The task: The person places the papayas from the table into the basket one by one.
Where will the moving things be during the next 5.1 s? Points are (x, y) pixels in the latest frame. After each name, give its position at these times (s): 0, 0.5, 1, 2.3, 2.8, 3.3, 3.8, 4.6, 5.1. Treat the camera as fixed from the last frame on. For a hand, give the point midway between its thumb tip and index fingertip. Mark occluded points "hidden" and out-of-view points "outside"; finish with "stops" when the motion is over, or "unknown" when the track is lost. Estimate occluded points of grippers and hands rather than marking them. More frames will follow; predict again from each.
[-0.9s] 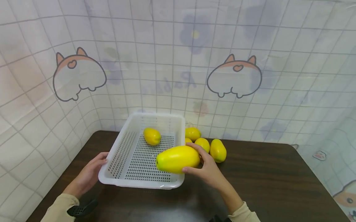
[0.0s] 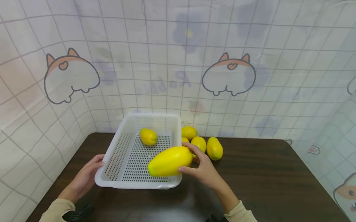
yellow papaya: (170, 162) (139, 145) stops
right hand: (180, 153) (183, 153) (190, 153) (202, 149) (206, 149) (208, 148) (211, 147) (214, 147) (215, 146)

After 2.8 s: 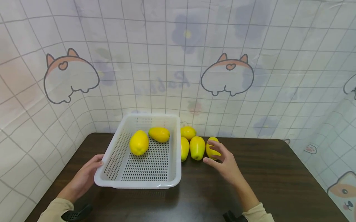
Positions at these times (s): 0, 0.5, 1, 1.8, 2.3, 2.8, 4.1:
right hand: (205, 149) (207, 148) (210, 147) (213, 146) (214, 146) stops

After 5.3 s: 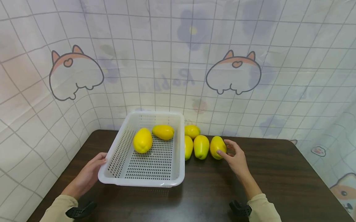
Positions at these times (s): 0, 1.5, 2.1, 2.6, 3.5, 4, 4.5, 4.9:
yellow papaya: (218, 147) (218, 147) (218, 147) (219, 147) (221, 146) (220, 144) (216, 140) (208, 137)
right hand: (219, 144) (218, 143) (217, 143) (216, 143) (220, 143) (218, 141) (213, 138) (207, 136)

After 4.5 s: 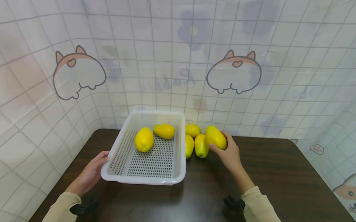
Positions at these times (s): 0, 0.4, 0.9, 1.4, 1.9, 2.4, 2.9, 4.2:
yellow papaya: (216, 139) (208, 136) (200, 136) (195, 137) (191, 138) (187, 139) (182, 140) (179, 145)
right hand: (213, 137) (207, 135) (200, 135) (194, 135) (191, 136) (187, 137) (182, 138) (179, 143)

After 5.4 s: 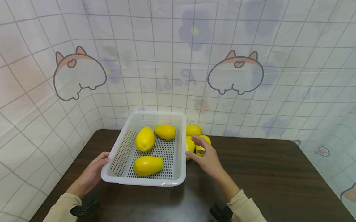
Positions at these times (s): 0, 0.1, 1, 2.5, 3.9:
right hand: (188, 143) (189, 143) (196, 142) (202, 143) (202, 142)

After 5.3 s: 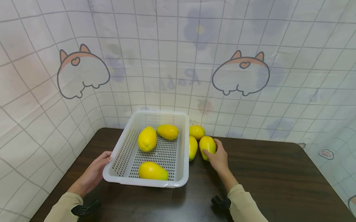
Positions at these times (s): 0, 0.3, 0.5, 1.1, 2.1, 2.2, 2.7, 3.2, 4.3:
yellow papaya: (207, 147) (208, 147) (207, 146) (205, 143) (199, 140) (199, 140) (194, 141) (192, 142) (184, 143)
right hand: (208, 143) (208, 142) (208, 141) (206, 138) (200, 135) (199, 135) (196, 137) (194, 138) (190, 141)

